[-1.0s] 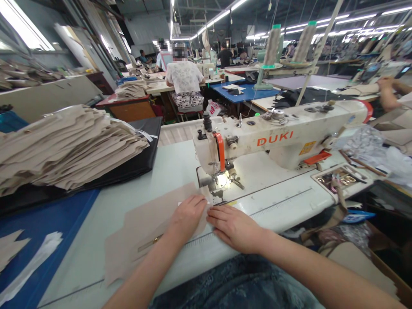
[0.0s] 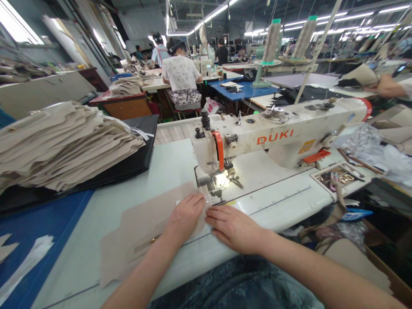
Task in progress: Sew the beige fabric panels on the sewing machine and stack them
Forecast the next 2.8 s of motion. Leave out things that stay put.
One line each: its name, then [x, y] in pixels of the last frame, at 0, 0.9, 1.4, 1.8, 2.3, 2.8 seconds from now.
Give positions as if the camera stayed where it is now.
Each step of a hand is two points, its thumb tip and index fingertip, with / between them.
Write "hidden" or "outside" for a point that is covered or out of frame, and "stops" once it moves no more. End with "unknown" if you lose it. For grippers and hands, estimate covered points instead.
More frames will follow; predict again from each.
beige fabric panel with zipper: [154, 231] [161, 223] [167, 216] [169, 211] stops
small white label: [203, 200] [197, 196] [200, 192] [201, 189] stops
left hand: [198, 205]/[206, 204] [209, 201]/[212, 194] [213, 198]/[216, 190] [214, 195]/[216, 187] stops
right hand: [211, 233]/[204, 222] [214, 197]/[214, 197] [218, 193]/[217, 194] [217, 189]/[217, 190] stops

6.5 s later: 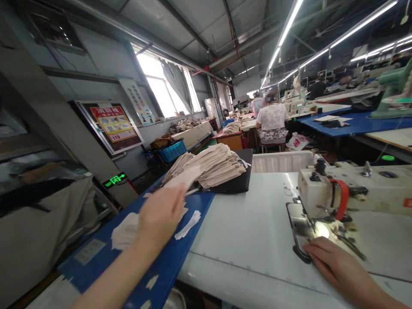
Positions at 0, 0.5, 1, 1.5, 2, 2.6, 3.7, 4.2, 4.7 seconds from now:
beige fabric panel with zipper: [177, 185] [251, 240] [255, 241] [259, 243] [260, 245] [260, 236] [256, 238] [256, 236] [256, 234]
small white label: hidden hidden hidden hidden [195, 220] [261, 224] [283, 225] [283, 226] [283, 228]
left hand: [184, 193]/[184, 189] [296, 258]/[293, 245] [277, 258]/[279, 241] [188, 224]/[189, 227] [185, 224]/[188, 222] [251, 229]/[255, 228] [292, 233]/[300, 238] stops
right hand: [312, 255]/[304, 255] [313, 247]/[305, 246] [303, 274]/[291, 265] [306, 275]/[295, 266] [306, 276]/[294, 265] [299, 271]/[289, 252] [304, 281]/[296, 254] [303, 281]/[297, 254] [306, 278]/[297, 255]

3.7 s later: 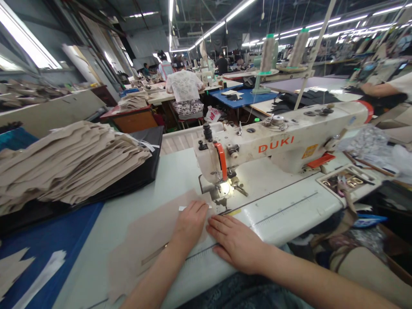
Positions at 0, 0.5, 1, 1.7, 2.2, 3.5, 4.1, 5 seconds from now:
beige fabric panel with zipper: [161, 243] [160, 241] [160, 239] [165, 240] [174, 227] [177, 220] [170, 221] outside
small white label: [193, 208] [193, 209] [193, 211] [199, 209] [203, 201] [206, 194] [199, 196] hidden
left hand: [201, 211]/[209, 210] [202, 213]/[211, 209] [202, 212]/[211, 211] [209, 213]/[215, 208] [214, 204]/[220, 200] [217, 199]/[222, 195] [212, 202]/[216, 195] outside
right hand: [211, 252]/[205, 229] [211, 252]/[205, 229] [213, 247]/[205, 231] [217, 210]/[217, 208] [221, 201]/[222, 202] [221, 197]/[223, 199] [223, 199]/[225, 202] [224, 206]/[219, 208]

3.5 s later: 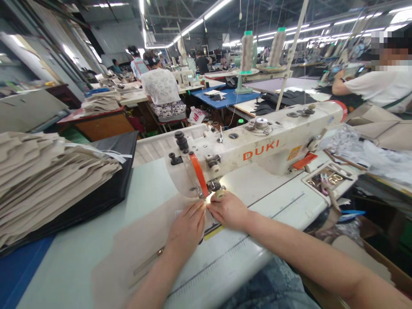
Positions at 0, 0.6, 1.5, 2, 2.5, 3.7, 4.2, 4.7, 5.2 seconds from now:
beige fabric panel with zipper: [153, 249] [145, 251] hidden outside hidden hidden hidden hidden hidden
beige fabric panel with zipper: outside outside outside hidden hidden hidden [140, 272] [141, 272] [163, 259]
small white label: [189, 209] [181, 212] hidden hidden hidden hidden hidden hidden hidden
right hand: [207, 210]/[210, 212] [209, 212]/[212, 215] [210, 222]/[206, 224] [211, 220]/[204, 222] [214, 227]/[209, 222] [210, 219]/[208, 223] [210, 217]/[210, 222] [197, 267]/[191, 266] [204, 268]/[195, 261]

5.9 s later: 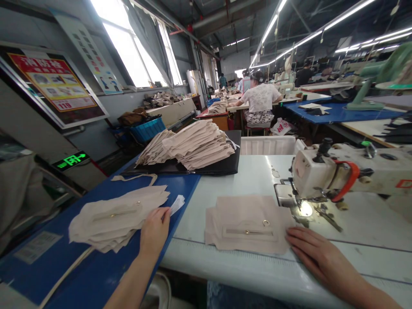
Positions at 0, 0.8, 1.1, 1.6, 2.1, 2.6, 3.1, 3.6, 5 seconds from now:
beige fabric panel with zipper: [248, 224] [244, 219] [244, 219] [245, 220] [247, 217] [246, 217] [246, 217] [245, 217] [256, 208]
small white label: [176, 205] [277, 212] [278, 217] [275, 213] [271, 209] [272, 209] [272, 209] [272, 209] [283, 200]
left hand: [169, 211]/[171, 212] [271, 216]/[274, 216] [273, 217]/[278, 222] [277, 216]/[285, 221] [282, 217]/[290, 220] [283, 216]/[290, 218] [284, 218]/[291, 219] [285, 221]/[290, 217] [298, 212]/[302, 207]
right hand: [296, 250]/[286, 240] [293, 257]/[283, 235] [293, 257]/[284, 235] [294, 257]/[284, 235] [295, 256]/[285, 236] [294, 257]/[285, 235] [298, 244]/[290, 234] [294, 221]/[292, 218] [302, 209]/[302, 213]

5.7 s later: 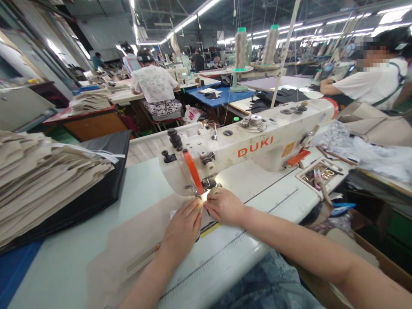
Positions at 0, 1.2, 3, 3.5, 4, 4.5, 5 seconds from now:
beige fabric panel with zipper: [151, 245] [134, 270] hidden hidden hidden hidden hidden
beige fabric panel with zipper: hidden hidden hidden hidden hidden [132, 276] [151, 270]
small white label: [185, 210] [179, 223] hidden hidden hidden hidden hidden
left hand: [200, 215]/[206, 204] [189, 243]/[195, 226] unknown
right hand: [205, 210]/[209, 212] [205, 221]/[204, 223] unknown

